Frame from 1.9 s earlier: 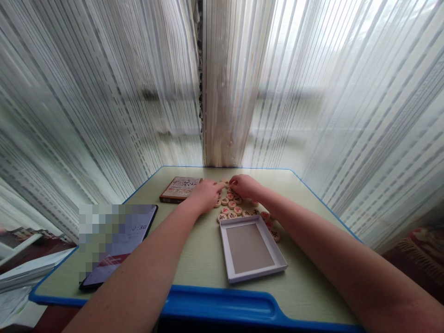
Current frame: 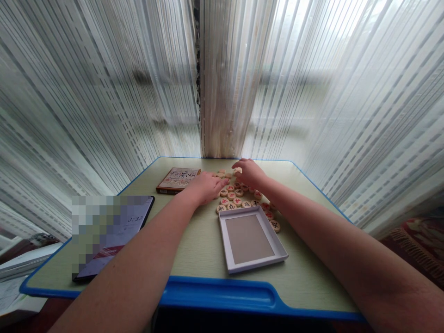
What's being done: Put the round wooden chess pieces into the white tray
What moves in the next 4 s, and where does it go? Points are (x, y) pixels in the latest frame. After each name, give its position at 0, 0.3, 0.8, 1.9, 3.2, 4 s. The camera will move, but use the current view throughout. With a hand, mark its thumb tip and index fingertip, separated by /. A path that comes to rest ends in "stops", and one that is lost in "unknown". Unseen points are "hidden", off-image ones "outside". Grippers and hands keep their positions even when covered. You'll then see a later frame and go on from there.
left hand: (228, 180)/(222, 186) (226, 177)/(222, 183) (228, 179)/(224, 183) (227, 179)/(224, 177) (226, 176)/(223, 178) (223, 173)/(222, 173)

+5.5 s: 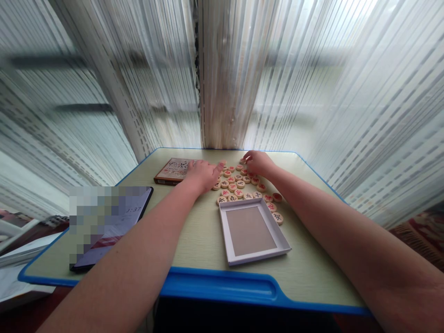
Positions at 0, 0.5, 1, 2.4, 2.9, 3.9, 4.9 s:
left hand: (224, 163)/(217, 173) (221, 163)/(216, 172) (221, 162)/(215, 169) (214, 165)/(212, 170) (226, 171)/(220, 169) (220, 169)/(219, 171) (217, 176)/(212, 181)
right hand: (248, 162)/(243, 159) (247, 161)/(243, 160) (251, 170)/(253, 172) (228, 165)/(229, 166) (231, 160)/(231, 164) (233, 163)/(231, 163) (233, 168)/(230, 168)

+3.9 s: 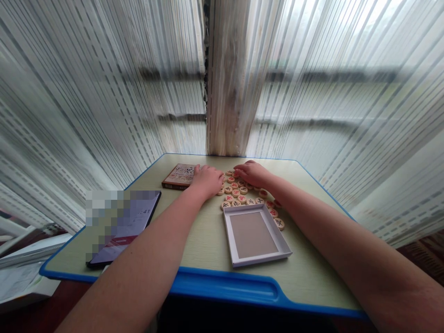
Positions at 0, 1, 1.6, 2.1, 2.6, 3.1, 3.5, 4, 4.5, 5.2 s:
round wooden chess piece: hidden hidden hidden (238, 181) (233, 222) (230, 218) stops
left hand: (223, 176)/(223, 177) (221, 182)/(216, 187) (224, 207)/(218, 210) (226, 209)/(220, 209) (227, 209)/(224, 210) stops
right hand: (236, 170)/(234, 169) (236, 175)/(233, 174) (234, 177)/(233, 175) (233, 185)/(228, 177) (240, 221)/(231, 226) (232, 219)/(232, 217) (232, 219)/(230, 217) (230, 219)/(230, 218) (245, 185)/(240, 186) (244, 191)/(238, 191)

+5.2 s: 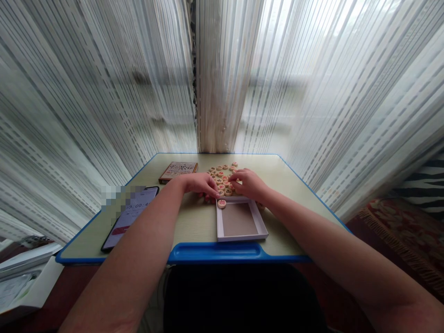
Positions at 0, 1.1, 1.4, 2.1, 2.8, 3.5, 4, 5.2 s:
round wooden chess piece: hidden (226, 179) (228, 196) (221, 201) stops
right hand: (233, 181)/(228, 182) (222, 177)/(225, 176) (226, 198)/(226, 195) (221, 203)/(221, 200) (221, 205)/(219, 199) (228, 203)/(221, 196) (226, 203)/(221, 199) (243, 179)/(237, 174)

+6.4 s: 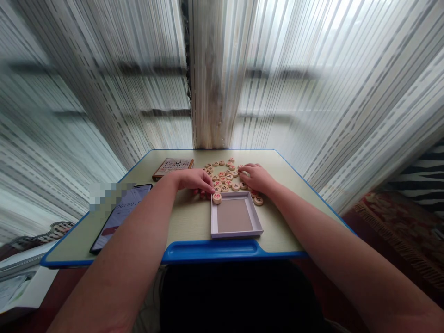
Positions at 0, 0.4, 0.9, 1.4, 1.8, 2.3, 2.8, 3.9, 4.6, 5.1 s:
round wooden chess piece: hidden hidden hidden hidden (230, 182) (226, 195) (226, 202) (221, 206) (217, 206) (217, 207)
right hand: (240, 173)/(238, 171) (244, 172)/(244, 174) (246, 171)/(243, 168) (235, 172)/(233, 172) (230, 182)/(223, 177) (228, 202)/(219, 184) (228, 208)/(216, 190) (226, 209)/(217, 199) (223, 210)/(215, 196) (221, 211)/(215, 196)

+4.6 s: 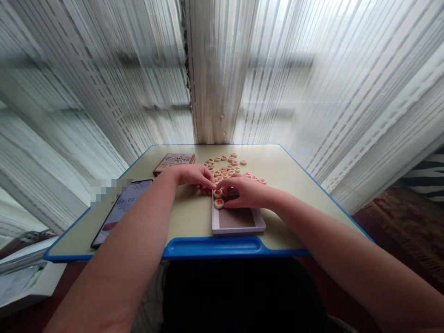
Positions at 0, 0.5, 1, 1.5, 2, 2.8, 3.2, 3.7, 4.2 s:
right hand: (224, 206)/(216, 192) (222, 207)/(216, 192) (220, 206)/(217, 199) (218, 205)/(218, 203) (219, 202)/(217, 199) (219, 192)/(217, 189) (241, 167)/(237, 169) (235, 177)/(233, 177) (227, 179)/(221, 175)

